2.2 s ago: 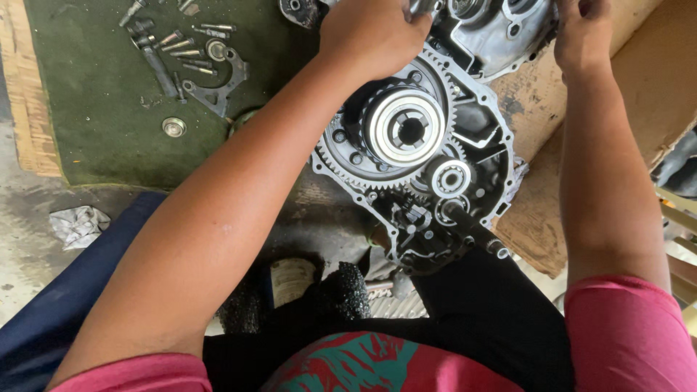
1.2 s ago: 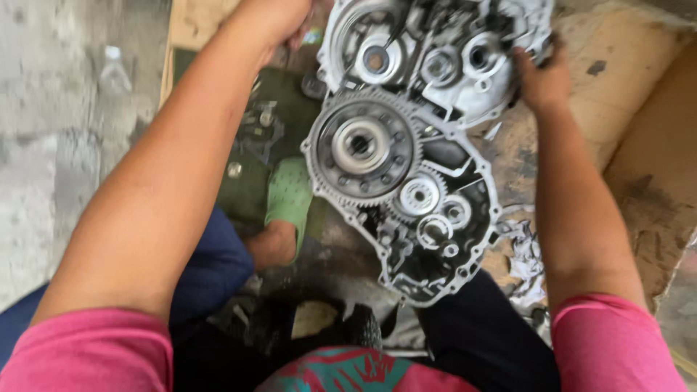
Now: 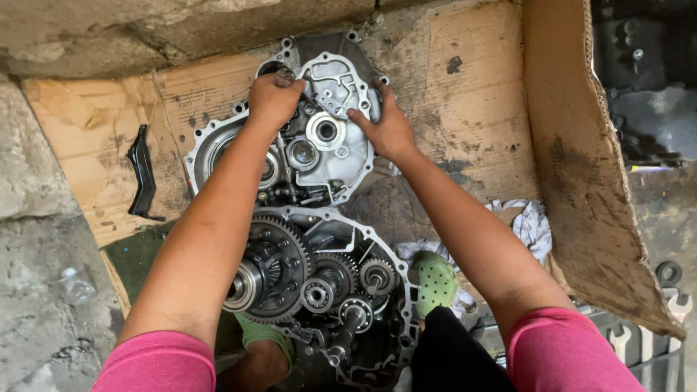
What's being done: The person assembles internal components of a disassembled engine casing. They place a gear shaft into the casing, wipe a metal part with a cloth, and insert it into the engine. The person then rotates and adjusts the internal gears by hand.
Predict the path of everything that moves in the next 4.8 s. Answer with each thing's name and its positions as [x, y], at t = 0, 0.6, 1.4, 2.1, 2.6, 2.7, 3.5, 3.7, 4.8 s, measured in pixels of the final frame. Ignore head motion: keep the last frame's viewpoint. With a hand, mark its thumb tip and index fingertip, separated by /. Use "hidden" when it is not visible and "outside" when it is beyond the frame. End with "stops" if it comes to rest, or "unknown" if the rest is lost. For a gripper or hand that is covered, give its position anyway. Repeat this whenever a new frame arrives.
small dark metal part: hidden [321, 98] [316, 104] [316, 103] [303, 109] [313, 108] [312, 102] [310, 100] [315, 106]
left hand: [315, 68]/[300, 81] [320, 103]/[307, 90] [317, 107]/[306, 87] [323, 102]/[307, 91] [314, 110]/[295, 96] [316, 107]/[302, 95] [320, 102]/[305, 91] [327, 98]/[306, 87] [321, 99]/[307, 94]
right hand: [339, 108]/[376, 68] [339, 114]/[370, 76] [346, 107]/[368, 78] [343, 112]/[363, 78] [335, 128]/[357, 85] [338, 128]/[363, 85] stops

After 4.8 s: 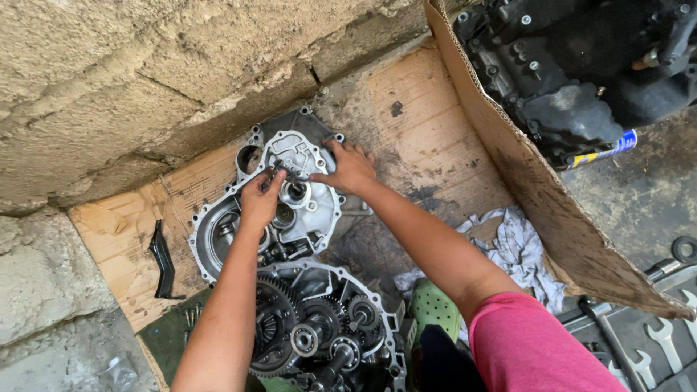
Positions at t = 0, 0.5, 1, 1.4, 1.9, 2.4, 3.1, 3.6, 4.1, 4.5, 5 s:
left hand: [287, 167]/[279, 165] [289, 166]/[281, 165] [289, 166]/[281, 165] [287, 166]/[280, 165] [279, 163]/[280, 164] [268, 138]/[267, 132] [293, 162]/[289, 150] [293, 160]/[282, 155] [294, 166]/[282, 159] [291, 165]/[282, 153] [287, 163]/[282, 157]

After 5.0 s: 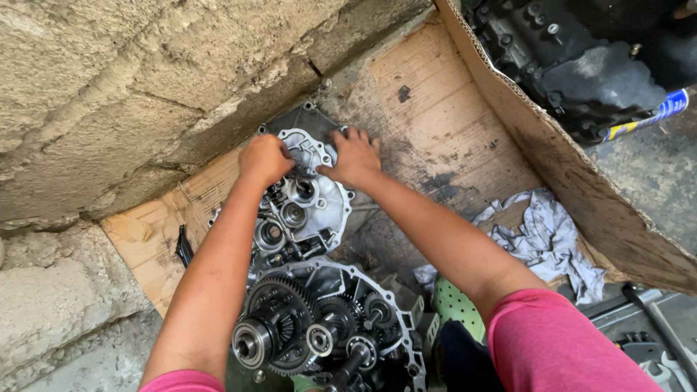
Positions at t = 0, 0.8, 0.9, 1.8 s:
right hand: [320, 173]/[328, 136] [311, 188]/[309, 168] stops

